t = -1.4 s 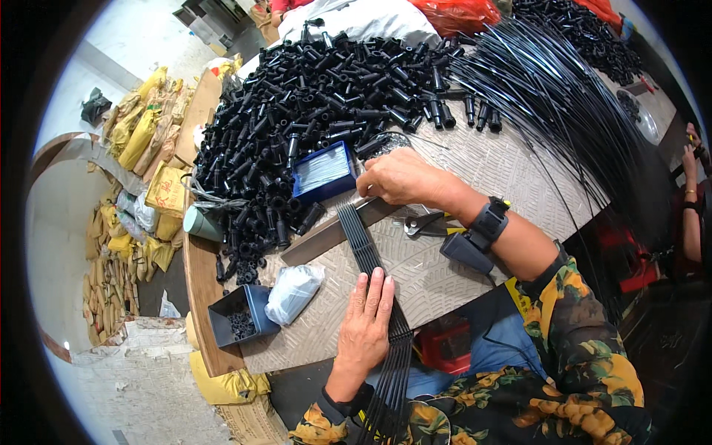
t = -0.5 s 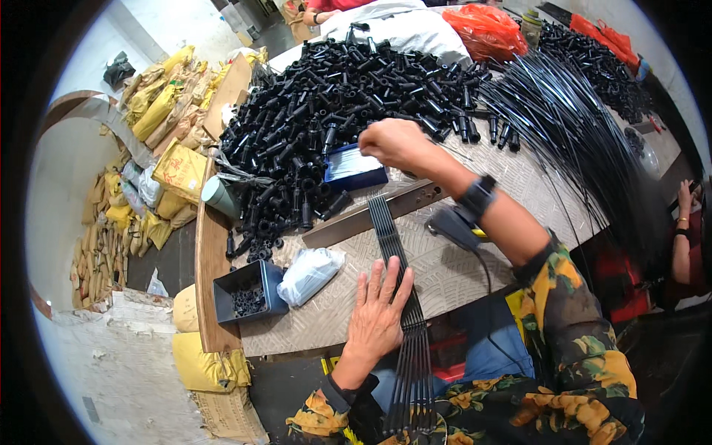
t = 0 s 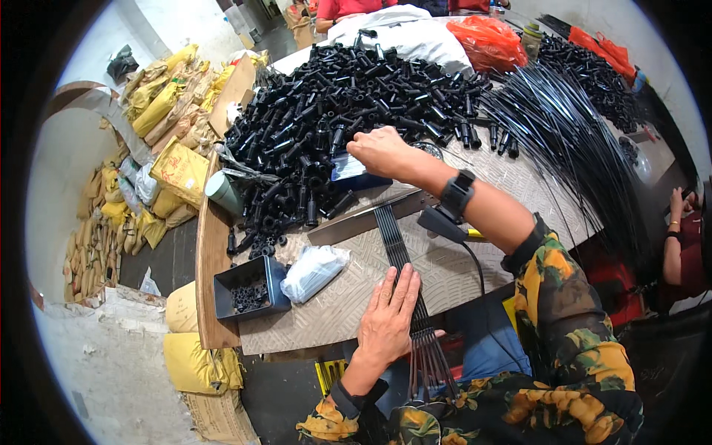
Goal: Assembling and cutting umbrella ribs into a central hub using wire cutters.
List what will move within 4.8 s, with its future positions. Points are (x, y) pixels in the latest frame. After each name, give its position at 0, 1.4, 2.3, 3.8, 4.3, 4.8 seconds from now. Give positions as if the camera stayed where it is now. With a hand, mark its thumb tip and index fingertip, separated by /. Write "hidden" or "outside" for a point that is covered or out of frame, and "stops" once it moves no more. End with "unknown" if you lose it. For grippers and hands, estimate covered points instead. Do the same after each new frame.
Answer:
thin silver wire: (352, 152) (385, 202) (383, 202) (376, 195) stops
right hand: (369, 157)/(366, 157) (415, 195)/(406, 192) (403, 193)/(396, 192) (578, 238)/(593, 229) unknown

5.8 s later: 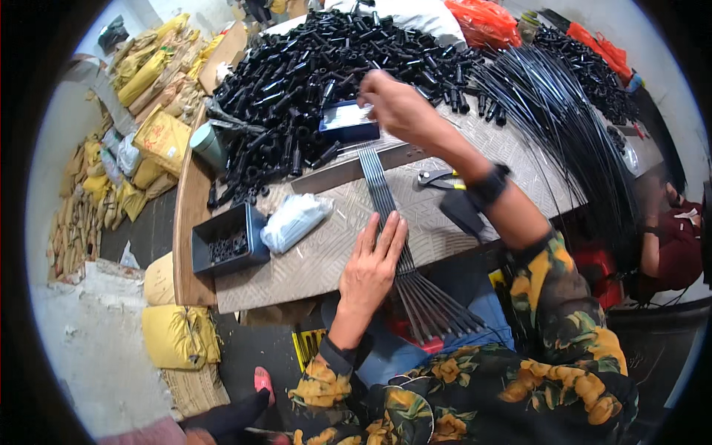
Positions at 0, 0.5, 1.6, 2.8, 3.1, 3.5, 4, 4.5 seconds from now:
bundle of black umbrella ribs: (404, 267) (429, 283) (427, 281) (549, 341) (439, 326) (394, 293) (431, 323) (448, 389)
thin silver wire: (367, 149) (367, 149) (367, 149) hidden hidden (353, 259) (391, 281) (402, 280)
thin silver wire: (366, 109) hidden hidden hidden hidden (379, 273) (416, 295) (416, 292)
left hand: (394, 253)/(408, 220) (455, 306)/(447, 238) (440, 306)/(455, 265) (481, 318)/(478, 304) (349, 317)/(328, 318) (418, 339)/(411, 334) (428, 353)/(407, 336) (422, 359)/(454, 322)
right hand: (381, 93)/(374, 88) (500, 282)/(500, 290) (501, 298)/(489, 294) unknown

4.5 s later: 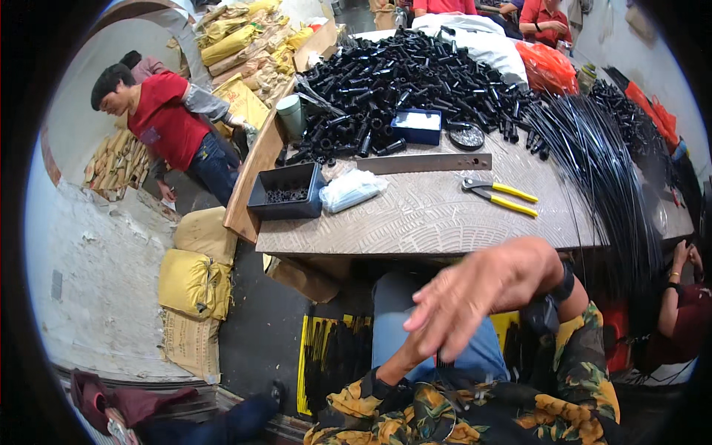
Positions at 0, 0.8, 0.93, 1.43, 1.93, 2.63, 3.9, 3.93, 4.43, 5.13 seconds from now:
bundle of black umbrella ribs: (445, 365) (432, 328) (436, 328) (435, 340) (440, 356) (463, 353) stops
thin silver wire: (426, 275) (428, 260) (433, 259) (428, 264) (432, 261) (470, 286) (473, 287) (473, 287) (471, 281) (466, 282)
thin silver wire: (437, 282) (438, 274) (444, 273) (438, 275) (439, 270) (469, 295) (472, 296) (472, 296) (471, 289) (466, 291)
small black plastic hub: hidden hidden hidden hidden (462, 204) (451, 270) (451, 274) (451, 274) (448, 281) (447, 284)
long black plastic hub: hidden hidden hidden hidden (494, 206) (472, 244) (459, 247) stops
left hand: (432, 321)/(466, 306) (447, 280)/(455, 281) (453, 279)/(460, 281) (449, 282)/(454, 285) (425, 273)/(437, 271) (454, 301)/(446, 282) (461, 304)/(447, 284) (460, 305)/(447, 284) (457, 298)/(447, 285) (455, 298)/(446, 287)
right hand: (481, 315)/(449, 336) (384, 125)/(380, 122) (386, 147)/(386, 145) (387, 143)/(388, 140) (470, 210)/(466, 200) (454, 255)/(444, 253) (439, 259)/(451, 262) (439, 259)/(451, 262) (434, 262)/(456, 263) (431, 269)/(462, 263)

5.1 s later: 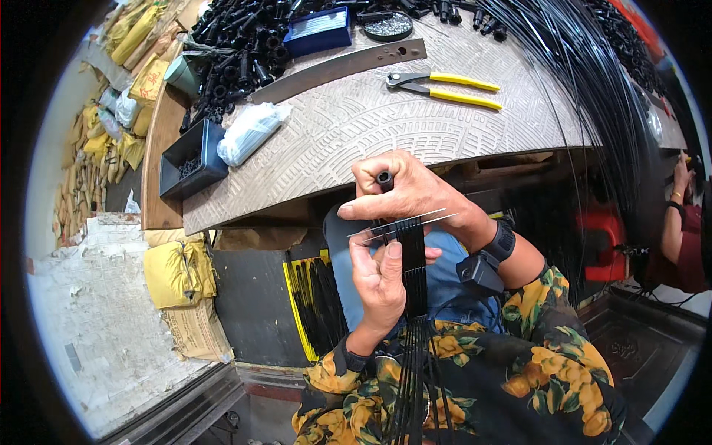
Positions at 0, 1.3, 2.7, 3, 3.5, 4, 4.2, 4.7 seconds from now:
bundle of black umbrella ribs: (416, 315) (404, 314) (411, 317) (407, 321) (398, 325) stops
thin silver wire: (400, 221) (363, 223) (359, 224) (377, 232) (388, 222) (380, 220) stops
thin silver wire: (409, 227) (368, 230) (363, 228) (381, 234) (393, 224) (385, 224) stops
small black plastic hub: (378, 226) (341, 222) (331, 234) (353, 230) (362, 224) (359, 229) stops
long black plastic hub: (385, 180) (425, 202) (389, 243) (374, 225) (344, 189) (342, 192) stops
left hand: (393, 243)/(384, 225) (357, 245)/(343, 227) (331, 256)/(340, 237) (357, 254)/(350, 224) (363, 243)/(361, 223) (358, 242)/(357, 218) stops
right hand: (348, 213)/(392, 194) (386, 211)/(387, 212) (357, 261)/(354, 256) (412, 194)/(397, 196) (338, 214)/(321, 189) (334, 211)/(327, 184) (334, 209)/(335, 185) (347, 208)/(309, 170)

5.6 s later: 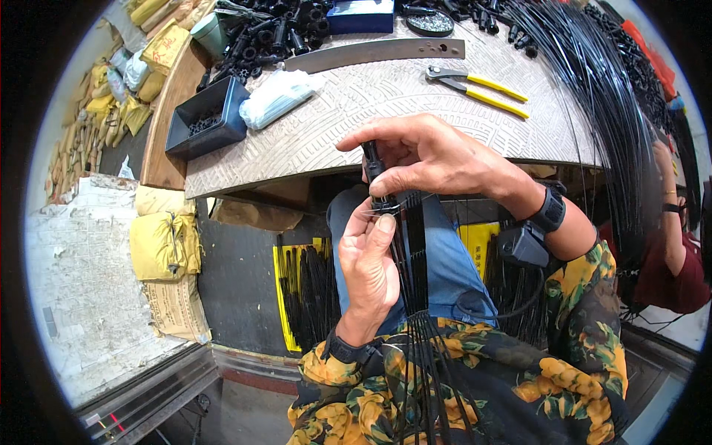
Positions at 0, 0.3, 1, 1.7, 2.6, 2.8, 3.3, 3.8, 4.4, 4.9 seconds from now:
bundle of black umbrella ribs: (417, 311) (417, 312) (421, 307) (424, 306) (303, 253) (289, 261) (286, 280) (288, 287) (286, 290) (283, 308)
thin silver wire: (389, 207) (382, 209) (370, 220) (371, 220) (360, 240) (325, 246) (311, 246) (300, 270) (301, 275) (306, 289)
thin silver wire: (392, 212) (386, 216) (373, 226) (377, 226) (366, 244) (329, 252) (316, 252) (303, 274) (305, 280) (309, 294)
long black plastic hub: (376, 174) (369, 175) (337, 196) (324, 203) (300, 221) (270, 231) (267, 248) (258, 262) (258, 270) (266, 294)
left hand: (384, 220)/(378, 194) (379, 223)/(375, 198) (349, 238)/(354, 208) (339, 247)/(348, 212) (326, 252)/(295, 214) (297, 256)/(283, 236) (288, 273)/(280, 248) (280, 281)/(279, 256) (275, 289)/(284, 258) (290, 311)/(296, 276)
right hand: (376, 192)/(345, 148) (373, 203)/(350, 132) (370, 238)/(378, 210) (367, 249)/(364, 243) (337, 254)/(349, 240) (322, 264)/(324, 246) (311, 272)/(311, 260) (313, 286)/(317, 273) (309, 290)/(315, 273) (315, 304)/(325, 279)

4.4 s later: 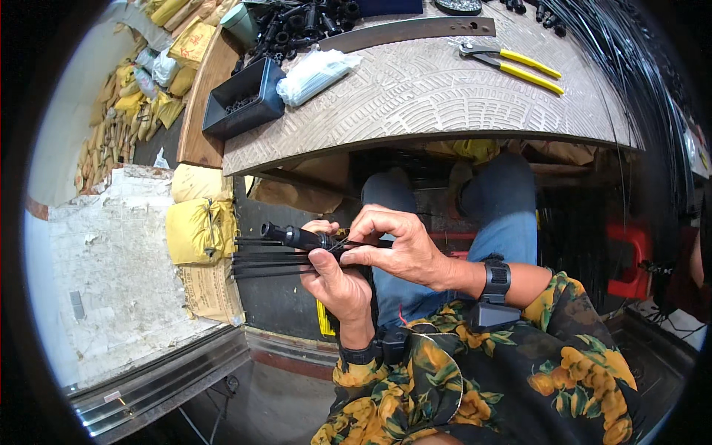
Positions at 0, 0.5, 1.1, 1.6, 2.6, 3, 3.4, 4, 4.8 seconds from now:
bundle of black umbrella ribs: (323, 258) (318, 276) (333, 288) (377, 231) (365, 262) (376, 268) (368, 297) (384, 304) (405, 250)
thin silver wire: (339, 244) (343, 257) (356, 265) (406, 213) (393, 234) hidden hidden hidden hidden
thin silver wire: (343, 248) (347, 262) (359, 269) (407, 218) (396, 245) hidden hidden hidden hidden
long black plastic hub: (296, 237) (302, 260) (317, 275) (380, 210) (377, 248) (393, 246) (389, 278) (410, 291) (414, 228)
yellow-handled wire cutters: (507, 62) (507, 62) (507, 62) (507, 60) (459, 215) (470, 239) (476, 258) (486, 287) (469, 217)
left hand: (311, 255)/(322, 227) (326, 276)/(334, 244) (374, 304)/(355, 258) (412, 213)/(404, 208) (400, 242)/(379, 236) (413, 262)/(398, 227) (431, 320)/(432, 251) (431, 324)/(449, 267) (440, 259)/(417, 208)
right hand: (347, 259)/(354, 243) (352, 274)/(363, 248) (363, 274)/(370, 253) (507, 80)/(517, 65) (468, 188)/(457, 183) (510, 252)/(486, 238) (507, 286)/(491, 249) (524, 294)/(500, 291) (481, 224)/(471, 211)

